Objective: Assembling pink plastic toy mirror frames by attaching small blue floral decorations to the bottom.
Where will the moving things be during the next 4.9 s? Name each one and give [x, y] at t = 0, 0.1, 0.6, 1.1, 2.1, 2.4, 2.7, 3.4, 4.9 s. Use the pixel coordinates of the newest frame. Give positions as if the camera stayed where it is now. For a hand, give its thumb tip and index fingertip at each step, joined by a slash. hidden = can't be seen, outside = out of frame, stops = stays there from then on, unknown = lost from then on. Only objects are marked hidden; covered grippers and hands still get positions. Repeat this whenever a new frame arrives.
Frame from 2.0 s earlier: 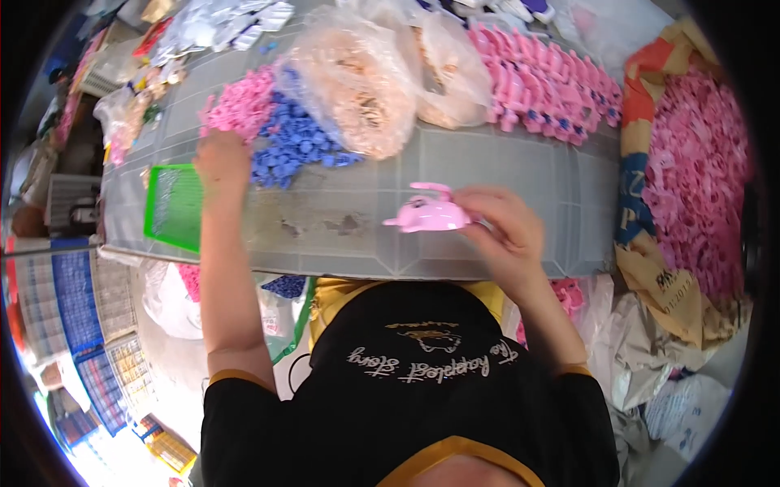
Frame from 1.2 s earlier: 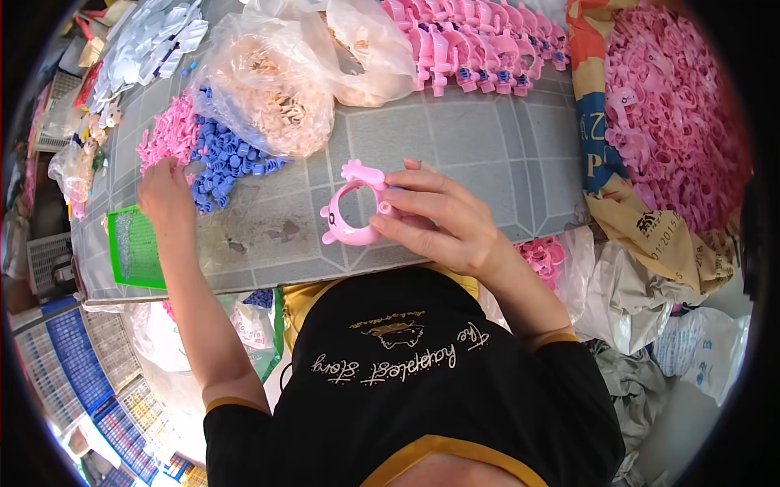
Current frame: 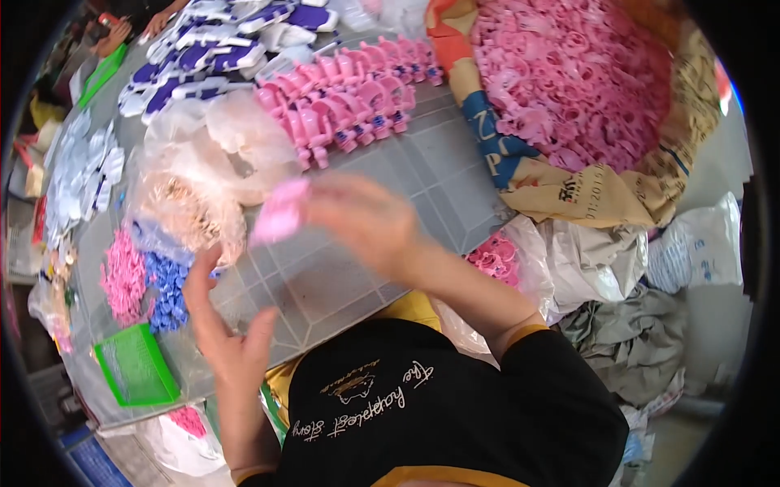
pink toy mirror frame: [283, 211] [349, 109] [408, 99] stops
pink toy mirror frame: hidden hidden hidden hidden [288, 227] [264, 233] [249, 238] [259, 199] [251, 212]
small blue floral decoration: hidden hidden hidden hidden hidden [252, 266] [256, 255] [267, 220] [261, 230]
left hand: [261, 289]/[227, 257] [253, 294]/[230, 267] [284, 306]/[282, 299] [277, 311]/[275, 303] [204, 288]/[200, 282] [250, 283]/[246, 275] [258, 272]/[251, 261] [205, 225]/[204, 217] [247, 239]/[239, 222]
right hand: [323, 226]/[307, 203] [380, 134]/[375, 105] [419, 121]/[420, 96] [516, 101]/[520, 81] [285, 199]/[276, 186] [264, 214]/[254, 202] [261, 253]/[241, 204] [273, 197]/[254, 174] [266, 216]/[247, 190]

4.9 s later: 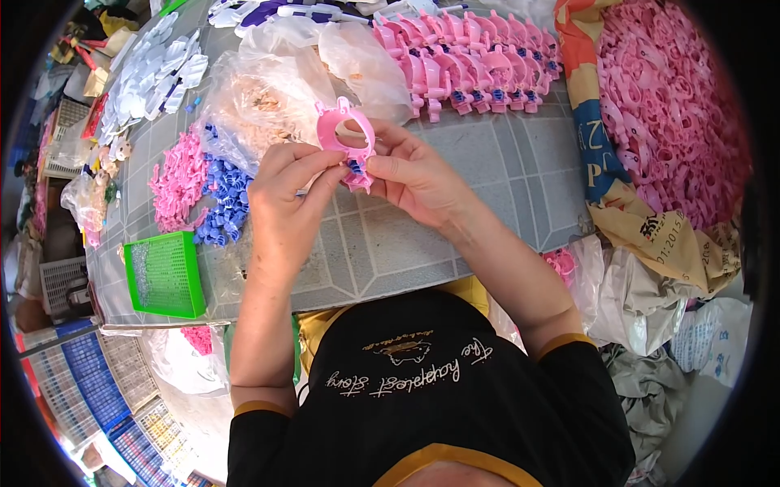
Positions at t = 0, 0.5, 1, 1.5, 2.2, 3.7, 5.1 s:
pink toy mirror frame: [350, 145] [351, 139] [426, 81] [414, 84] [359, 147] [370, 157] [351, 267]
small blue floral decoration: [355, 167] [356, 162] [423, 103] [411, 105] [369, 165] hidden hidden
left hand: [338, 172]/[335, 152] [337, 167]/[337, 152] [339, 96]/[343, 90] [332, 98]/[335, 91] [344, 155]/[354, 137] [174, 214]/[172, 207] [331, 239]/[336, 225]
right hand: [368, 153]/[349, 122] [367, 155]/[352, 125] [446, 92]/[423, 76] [436, 93]/[416, 78] [382, 124]/[349, 140] [362, 179]/[364, 161] [365, 269]/[360, 264]

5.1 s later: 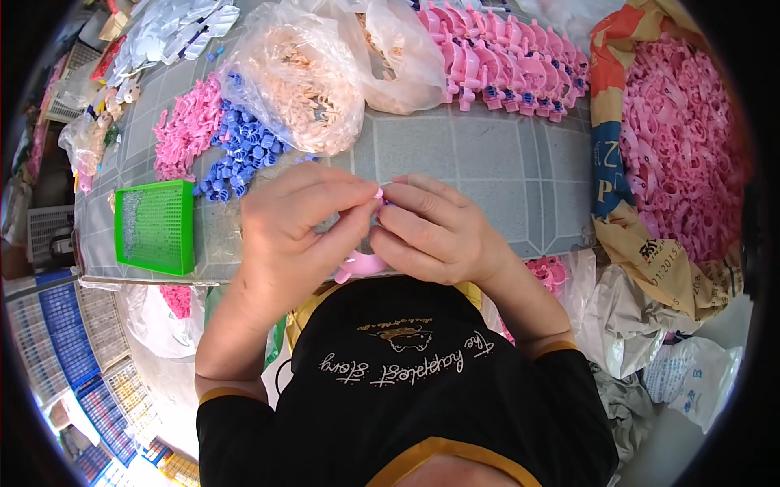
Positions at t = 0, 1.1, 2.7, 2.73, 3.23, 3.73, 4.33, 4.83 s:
pink toy mirror frame: [369, 237] [367, 210] [589, 90] [587, 90] [578, 107] [572, 105] stops
pink toy mirror frame: hidden hidden hidden hidden hidden hidden [651, 120] [390, 134]
left hand: [356, 204]/[366, 189] [206, 143]/[201, 139] [356, 208]/[359, 197] [359, 211]/[362, 200] [371, 217]/[374, 209] [367, 223]/[366, 216] [294, 172]/[290, 161] [348, 174]/[362, 154]
right hand: [383, 242]/[382, 234] [404, 215]/[391, 195] [585, 123]/[598, 97] [580, 123]/[592, 98] [564, 118]/[579, 102] [636, 144]/[653, 158] [654, 134]/[670, 131] [425, 113]/[377, 112]

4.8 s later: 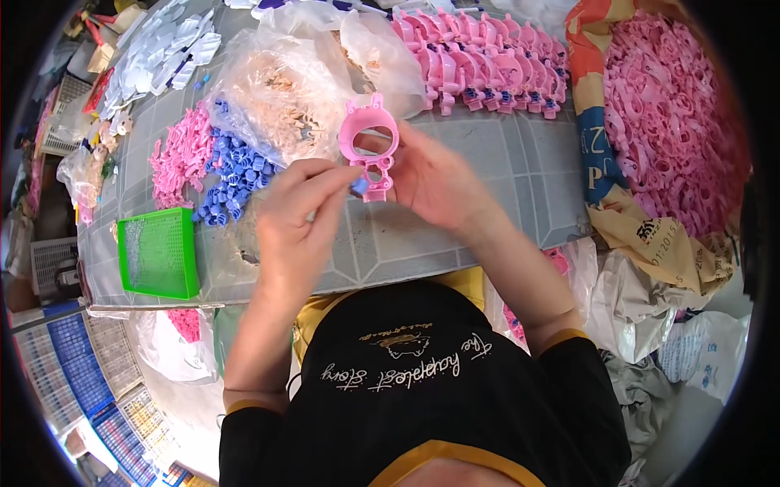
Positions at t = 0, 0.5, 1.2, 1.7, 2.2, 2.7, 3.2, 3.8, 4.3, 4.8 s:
pink toy mirror frame: [370, 146] [357, 153] [382, 112] [377, 114] [378, 119] [371, 122] [370, 120] [374, 118] [393, 103] [443, 76]
small blue floral decoration: [360, 185] [367, 180] [388, 135] [383, 138] [375, 145] [370, 146] [373, 146] [380, 143] [393, 131] [440, 99]
left hand: [334, 189]/[345, 169] [352, 172]/[343, 139] [292, 125]/[290, 117] [330, 139]/[322, 127] [361, 139]/[349, 136] [356, 132]/[343, 138] [352, 143]/[352, 127] [360, 146]/[360, 131] [349, 125]/[353, 108] [360, 89]/[363, 89]
right hand: [402, 122]/[356, 127] [368, 187]/[344, 129] [405, 129]/[395, 98] [400, 131]/[390, 102] [385, 152]/[383, 113] [378, 159]/[377, 117] [387, 143]/[380, 117] [396, 144]/[388, 117] [415, 128]/[411, 102] [459, 99]/[448, 78]

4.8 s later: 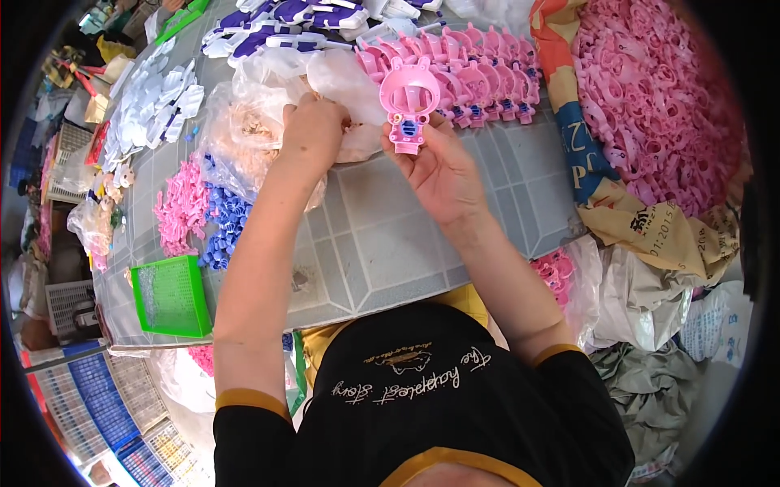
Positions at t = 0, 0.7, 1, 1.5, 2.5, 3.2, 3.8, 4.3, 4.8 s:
pink toy mirror frame: [408, 105] [348, 149] [345, 168] [355, 189] [333, 210] [342, 208] [331, 261] [322, 268] [307, 221]
small blue floral decoration: [408, 128] [362, 169] [356, 183] [364, 188] hidden hidden hidden hidden hidden
small pink plastic piece: hidden hidden hidden hidden hidden [278, 206] [329, 216] [333, 226] hidden
left hand: [339, 125]/[342, 124] [321, 164]/[320, 147] [335, 172]/[338, 158] [340, 179]/[342, 165] [196, 213]/[193, 202] [269, 211]/[267, 200] [317, 228]/[318, 213] [321, 236]/[324, 221] [191, 219]/[187, 213]
right hand: [426, 125]/[415, 105] [381, 152]/[360, 137] [373, 160]/[347, 156] [379, 154]/[345, 176] [357, 217]/[355, 201] [356, 219]/[349, 191] [354, 249]/[347, 240] [351, 260]/[336, 251] [349, 231]/[335, 197]

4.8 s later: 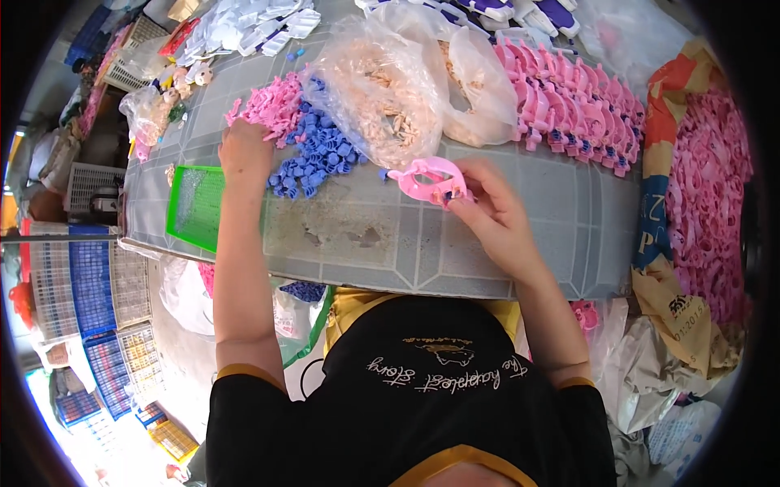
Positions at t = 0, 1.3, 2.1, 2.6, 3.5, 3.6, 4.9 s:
pink toy mirror frame: [434, 181] [448, 199] [665, 142] [650, 160] [644, 163] stops
left hand: [262, 138]/[258, 130] [421, 201]/[433, 186] [412, 210]/[413, 206] [413, 220]/[414, 215] [421, 227]/[422, 221] [429, 225]/[431, 218] [431, 179]/[429, 165]
right hand: [446, 207]/[444, 170] [445, 221]/[436, 205] [643, 152]/[652, 144] [634, 159]/[639, 152] [683, 233]/[686, 232] [698, 246]/[700, 248] [458, 184]/[466, 115]

